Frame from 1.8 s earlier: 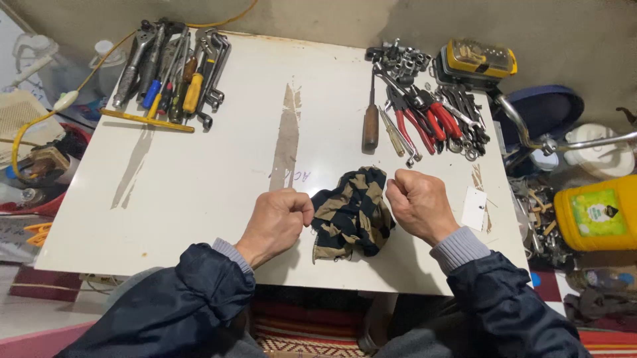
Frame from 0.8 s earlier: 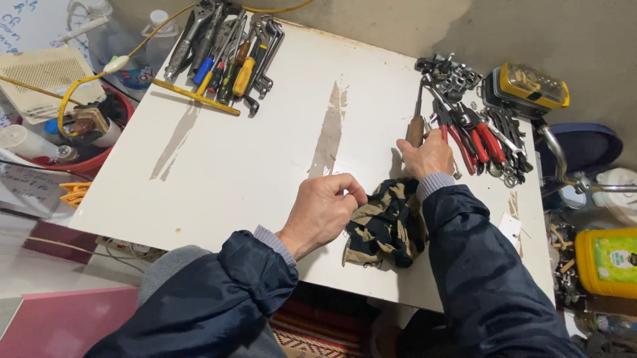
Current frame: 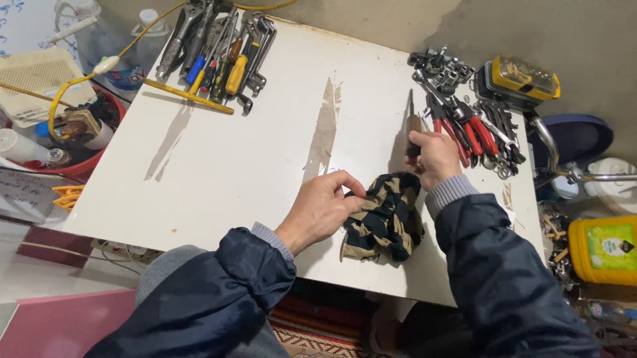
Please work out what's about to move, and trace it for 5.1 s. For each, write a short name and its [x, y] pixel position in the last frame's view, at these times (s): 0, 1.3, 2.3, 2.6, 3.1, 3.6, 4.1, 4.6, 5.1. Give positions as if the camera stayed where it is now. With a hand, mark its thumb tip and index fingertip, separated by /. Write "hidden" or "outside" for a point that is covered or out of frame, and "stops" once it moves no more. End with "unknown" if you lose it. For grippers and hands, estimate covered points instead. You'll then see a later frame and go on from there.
wooden-handled screwdriver: [412, 123] [346, 168] [321, 181] [317, 177] stops
thin clear-handled tester screwdriver: [424, 123] [424, 123] [428, 143] [425, 142] [433, 177] [419, 195] [405, 192] [392, 203] [403, 206]
black and tan striped cloth: [384, 217] [389, 212] [392, 229] [392, 229] [392, 229] [398, 221] [403, 214] [383, 190] [402, 183]
left hand: [358, 206]/[363, 197] [358, 182]/[344, 187] [328, 200]/[311, 196] [321, 194]/[307, 192] [342, 176]/[315, 169] [384, 185]/[386, 188] [377, 180]/[368, 180] [397, 186]/[397, 195] [385, 197]/[383, 203]
right hand: [409, 135]/[421, 134] [381, 244]/[385, 227] [425, 159]/[434, 162] [420, 160]/[421, 161] [401, 193]/[399, 195] [377, 225]/[385, 224] [408, 206]/[407, 193] [408, 180]/[410, 170] [444, 152]/[439, 146]

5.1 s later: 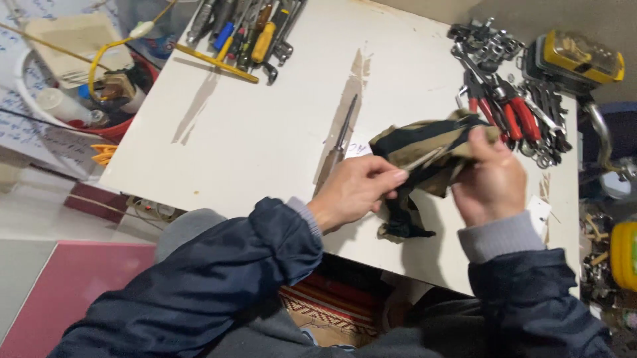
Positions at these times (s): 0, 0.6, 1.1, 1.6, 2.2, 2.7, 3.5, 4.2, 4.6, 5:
thin clear-handled tester screwdriver: [410, 168] [421, 161] [418, 156] [442, 165] [443, 158] [443, 158] [443, 159] [450, 158] [443, 163] [425, 154]
black and tan striped cloth: [426, 164] [408, 169] [439, 171] [422, 174] [426, 175] [426, 172] [429, 171] [429, 174] [447, 173] [426, 166]
left hand: [405, 176]/[403, 182] [406, 166]/[406, 183] [405, 167]/[401, 175] [419, 168]/[416, 188] [414, 175]/[413, 180] [413, 173]/[414, 180] [415, 179]/[413, 173] [417, 179]/[411, 180] [415, 174]/[412, 189] [409, 161]/[409, 170]
right hand: [476, 131]/[472, 125] [425, 155]/[417, 160] [492, 130]/[464, 130] [438, 161]/[428, 159] [430, 158]/[423, 151] [432, 165]/[421, 143] [440, 163]/[430, 143] [441, 166]/[435, 148] [492, 139]/[493, 130] [433, 168]/[431, 163]

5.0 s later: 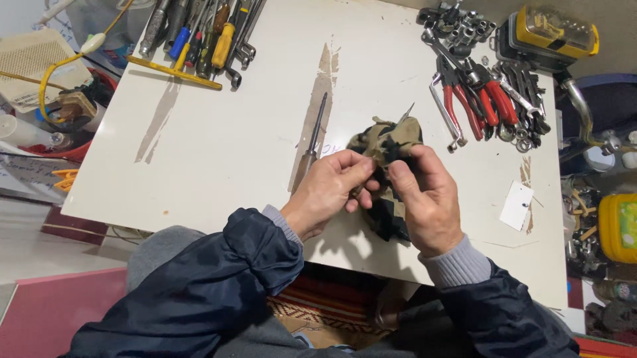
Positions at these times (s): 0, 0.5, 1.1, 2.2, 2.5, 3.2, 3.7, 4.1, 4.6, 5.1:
thin clear-handled tester screwdriver: [376, 158] [389, 173] [382, 170] [390, 171] [393, 169] [392, 176] [389, 169] [389, 172] [396, 172] [387, 172]
black and tan striped cloth: [389, 164] [396, 166] [384, 170] [387, 176] [390, 175] [396, 172] [400, 179] [400, 180] [404, 175] [388, 171]
left hand: [372, 159]/[375, 169] [384, 168]/[387, 183] [376, 165]/[379, 186] [382, 183]/[375, 174] [380, 168]/[390, 189] [385, 173]/[390, 197] [380, 182]/[373, 178] [380, 189]/[369, 177] [384, 181]/[384, 192] [382, 177]/[382, 185]
right hand: [396, 167]/[395, 161] [414, 141]/[434, 132] [403, 153]/[393, 149] [396, 161]/[392, 154] [403, 154]/[397, 148] [421, 142]/[417, 141] [427, 143]/[424, 147] [424, 141]/[425, 148] [429, 128]/[429, 134] [398, 153]/[395, 150]

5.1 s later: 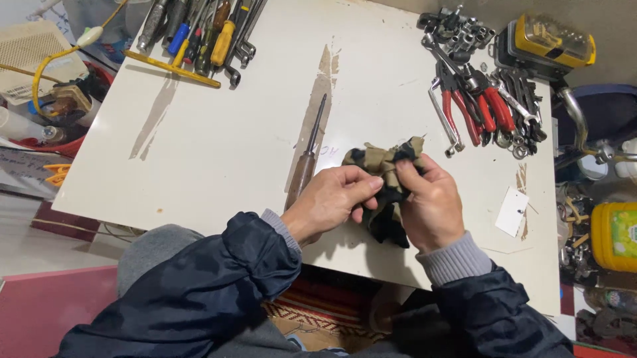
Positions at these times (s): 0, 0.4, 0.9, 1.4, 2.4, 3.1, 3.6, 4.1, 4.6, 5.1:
thin clear-handled tester screwdriver: [384, 176] [388, 178] [390, 173] [384, 170] [385, 168] [390, 164] [391, 163] [392, 165] [387, 158] [387, 173]
black and tan striped cloth: [385, 175] [396, 173] [398, 178] [394, 173] [381, 169] [382, 169] [382, 167] [383, 168] [389, 169] [393, 171]
left hand: [379, 180]/[379, 189] [381, 175]/[385, 198] [379, 181]/[377, 193] [378, 182]/[369, 177] [377, 170]/[377, 187] [379, 180]/[370, 176] [381, 183]/[371, 179] [379, 170]/[378, 186] [371, 156]/[381, 182] [384, 168]/[386, 189]
right hand: [395, 157]/[392, 155] [417, 148]/[413, 151] [428, 141]/[424, 143] [418, 148]/[411, 150] [396, 161]/[380, 147] [397, 170]/[390, 149] [398, 168]/[392, 143] [402, 171]/[393, 142] [412, 159]/[405, 147] [405, 149]/[401, 144]

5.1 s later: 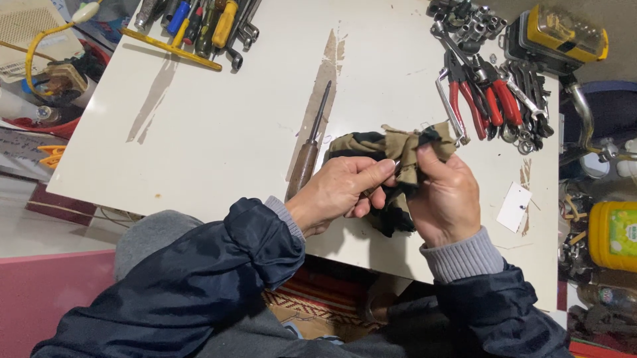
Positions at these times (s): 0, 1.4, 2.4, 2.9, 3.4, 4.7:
thin clear-handled tester screwdriver: [394, 165] [383, 146] [389, 150] [397, 162] [385, 151] [385, 167]
black and tan striped cloth: [400, 163] [384, 187] [465, 138] [420, 156] [454, 144] [428, 181]
left hand: [392, 160]/[392, 182] [376, 151]/[380, 169] [378, 158]/[385, 182] [395, 161]/[390, 182] [369, 153]/[376, 178] [377, 173]/[369, 170]
right hand: [415, 141]/[410, 136] [386, 196]/[381, 169] [480, 128]/[463, 102] [423, 146]/[413, 131] [468, 117]/[444, 115] [421, 169]/[423, 152]

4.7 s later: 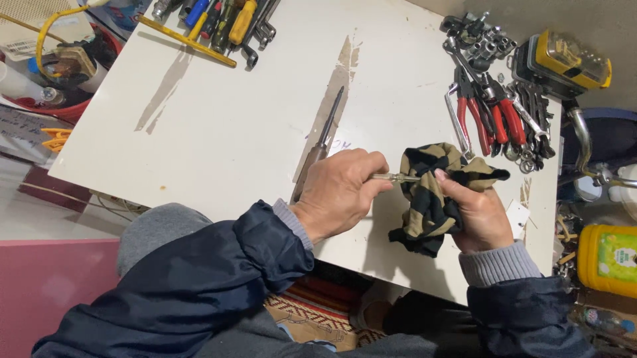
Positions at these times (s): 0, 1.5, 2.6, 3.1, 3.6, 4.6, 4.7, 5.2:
thin clear-handled tester screwdriver: [399, 177] [415, 172] [418, 168] [410, 174] [405, 174] [397, 173] [398, 174] [410, 171]
black and tan striped cloth: [438, 194] [427, 176] [430, 173] [448, 167] [430, 174] [435, 175] [428, 172] [468, 170]
left hand: [391, 182]/[383, 179] [399, 176]/[401, 194] [396, 168]/[397, 194] [404, 172]/[401, 193] [402, 172]/[399, 196] [396, 183]/[388, 181] [399, 178]/[394, 179] [393, 173]/[394, 199]
right hand: [432, 182]/[435, 165] [427, 173]/[407, 165] [429, 171]/[417, 160] [460, 143]/[442, 130] [432, 167]/[419, 154] [449, 151]/[427, 149] [441, 152]/[416, 147] [493, 138]/[462, 131]

